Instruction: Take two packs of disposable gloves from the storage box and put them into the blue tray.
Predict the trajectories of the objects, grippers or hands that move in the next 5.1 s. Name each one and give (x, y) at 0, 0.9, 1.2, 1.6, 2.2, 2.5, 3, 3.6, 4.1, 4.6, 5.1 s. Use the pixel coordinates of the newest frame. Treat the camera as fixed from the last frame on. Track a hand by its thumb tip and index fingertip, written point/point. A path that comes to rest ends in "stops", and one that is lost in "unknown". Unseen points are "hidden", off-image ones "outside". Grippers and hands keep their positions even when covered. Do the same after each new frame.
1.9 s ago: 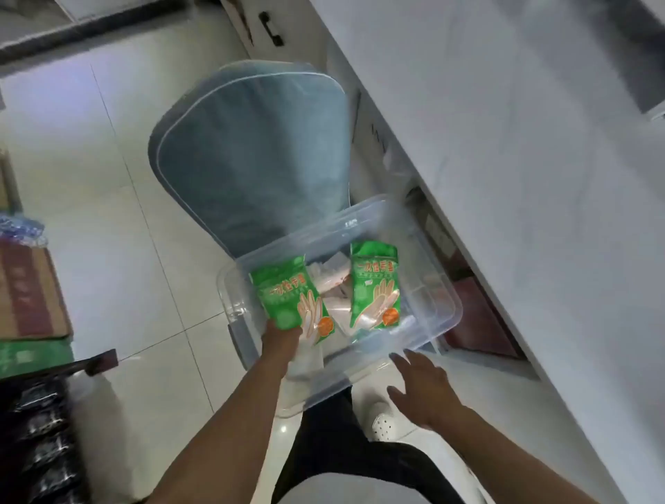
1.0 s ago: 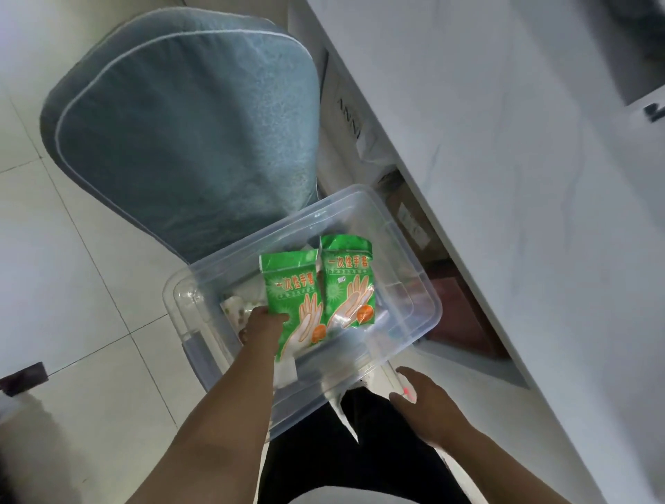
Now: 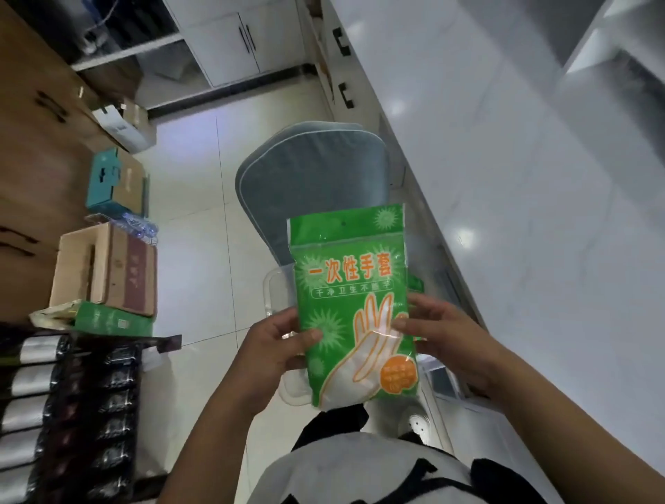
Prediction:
green pack of disposable gloves: (353, 307) (450, 320) (476, 330) (521, 321) (531, 317) (559, 328) (599, 332) outside hidden hidden hidden
green pack of disposable gloves: (415, 285) (415, 285) (415, 285) (400, 310) (396, 307) (392, 292) (418, 283) (601, 325) (619, 336) (610, 331) (597, 335)
left hand: (320, 335)/(326, 316) (399, 325)/(410, 310) (366, 335)/(372, 330) (384, 319)/(383, 316) (386, 312)/(383, 311) (376, 306)/(377, 302) (385, 280)/(389, 270) (570, 347)/(561, 294) (561, 343)/(575, 307) (526, 313)/(529, 284) (512, 337)/(514, 294)
right hand: (393, 330)/(381, 305) (472, 348)/(473, 322) (488, 363)/(498, 344) (529, 350)/(545, 339) (565, 342)/(573, 327) (594, 354)/(605, 343) (634, 321)/(658, 309) (638, 359)/(658, 335) (656, 370)/outside (586, 304)/(616, 266) (545, 307)/(570, 274)

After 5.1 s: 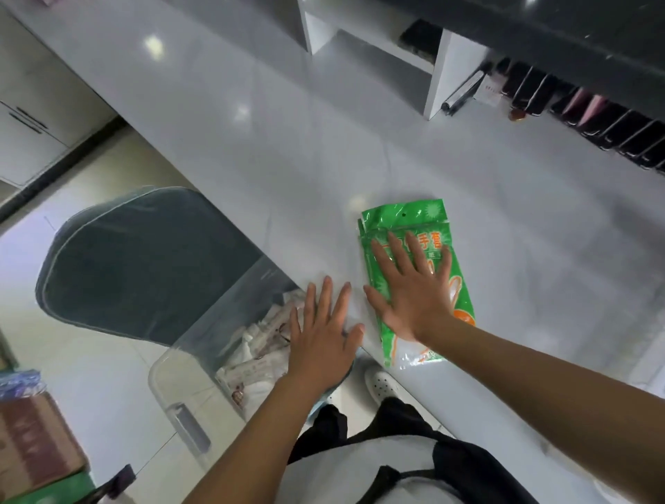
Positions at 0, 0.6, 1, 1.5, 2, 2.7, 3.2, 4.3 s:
green pack of disposable gloves: (416, 283) (416, 280) (411, 275) (399, 284) (400, 335) outside outside outside
left hand: (359, 321)/(346, 281) (362, 321)/(349, 280) (371, 295)/(357, 267) (384, 300)/(378, 291) (359, 431)/(351, 381) outside outside outside
right hand: (367, 283)/(377, 241) (368, 284)/(372, 245) (435, 264)/(448, 235) (454, 305)/(457, 268) (467, 422)/(464, 378) outside unknown

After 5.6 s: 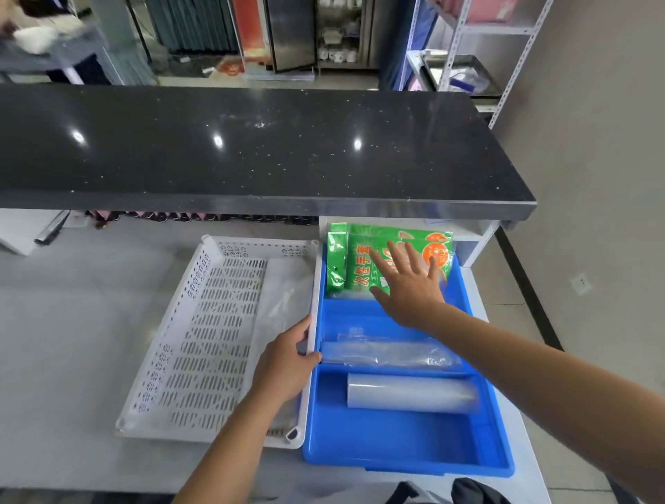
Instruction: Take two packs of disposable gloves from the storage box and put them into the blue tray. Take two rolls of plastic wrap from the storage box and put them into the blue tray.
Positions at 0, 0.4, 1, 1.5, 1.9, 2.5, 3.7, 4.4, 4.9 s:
green pack of disposable gloves: (388, 259) (390, 261) (367, 257) stops
left hand: (320, 352)/(314, 307) (317, 353)/(310, 309) (307, 368)/(283, 330) outside outside outside outside outside outside
right hand: (372, 285)/(372, 248) (380, 290)/(382, 258) (355, 364)/(350, 325) outside outside outside outside outside outside

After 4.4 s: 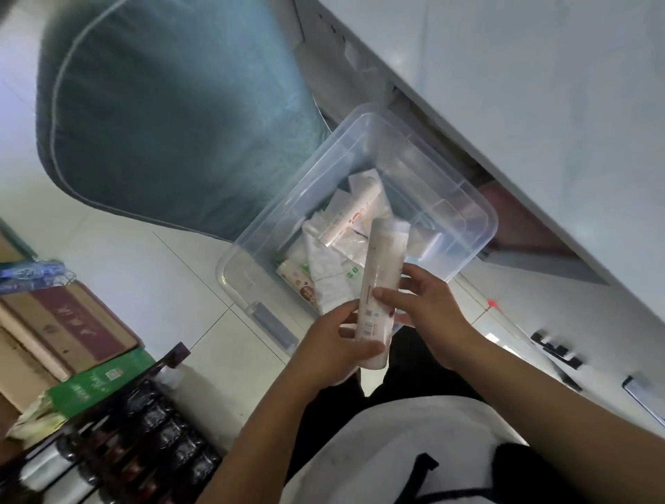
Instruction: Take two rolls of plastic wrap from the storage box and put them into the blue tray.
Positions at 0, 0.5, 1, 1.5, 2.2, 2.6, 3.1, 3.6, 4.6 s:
roll of plastic wrap: (380, 291) (445, 270) (437, 271) (427, 275) (471, 436) outside outside hidden outside
roll of plastic wrap: (349, 212) (354, 209) (356, 206) (351, 259) (347, 375) outside outside outside outside
left hand: (385, 341)/(376, 305) (341, 242)/(333, 215) (345, 234)/(336, 218) (372, 293)/(361, 268) (380, 474)/(362, 412) outside outside outside outside
right hand: (375, 292)/(381, 266) (442, 295)/(456, 264) (436, 296)/(446, 264) (434, 295)/(437, 267) (451, 444)/(470, 397) outside outside unknown

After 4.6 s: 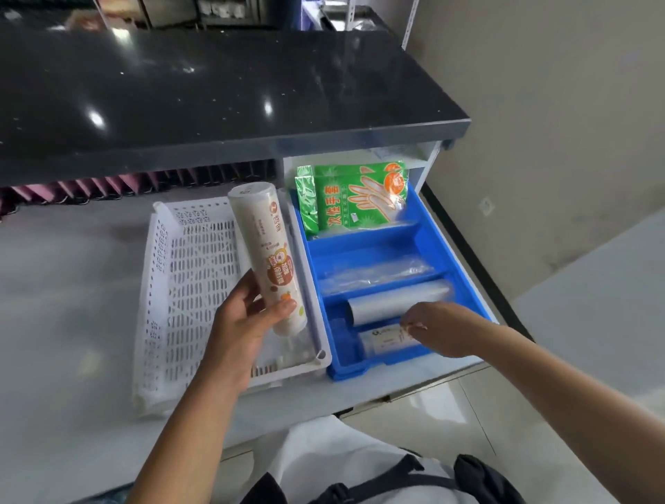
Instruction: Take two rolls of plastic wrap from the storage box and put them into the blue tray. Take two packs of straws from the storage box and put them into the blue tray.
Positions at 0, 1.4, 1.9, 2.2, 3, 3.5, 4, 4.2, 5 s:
roll of plastic wrap: (397, 338) (434, 327) (434, 327) (434, 327) hidden hidden hidden hidden hidden
roll of plastic wrap: (268, 260) (428, 300) (424, 301) (429, 301) hidden hidden hidden hidden hidden
left hand: (297, 308)/(283, 271) (412, 322)/(412, 284) (404, 324)/(406, 285) (426, 323)/(404, 276) outside outside outside outside unknown
right hand: (411, 326)/(410, 331) (494, 310)/(490, 291) (498, 298)/(484, 280) (473, 282)/(454, 261) outside outside outside outside outside

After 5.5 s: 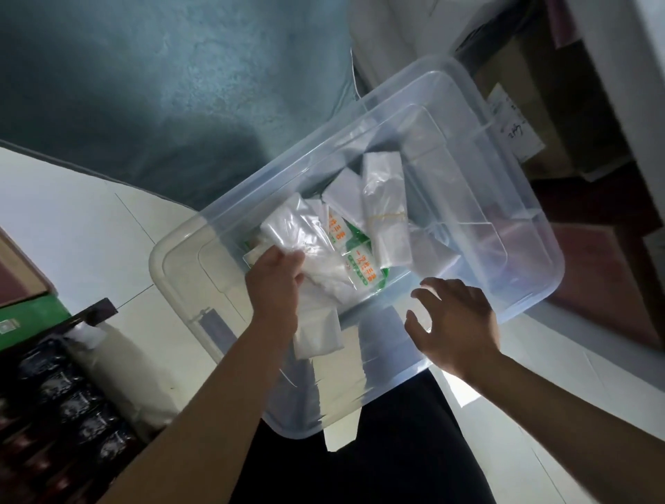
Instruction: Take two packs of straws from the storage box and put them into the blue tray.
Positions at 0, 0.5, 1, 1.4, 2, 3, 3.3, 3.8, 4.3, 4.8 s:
clear plastic pack of straws: (311, 249) (316, 287) (290, 304) (238, 348) outside outside hidden outside outside outside
clear plastic pack of straws: (387, 209) (384, 209) (386, 209) (369, 246) outside hidden hidden outside hidden outside
left hand: (304, 255)/(304, 249) (307, 294)/(304, 287) (278, 317)/(279, 310) (214, 368)/(214, 347) unknown
right hand: (411, 310)/(415, 300) (373, 227)/(404, 194) (377, 214)/(400, 201) (367, 261)/(376, 240) outside outside outside outside outside outside

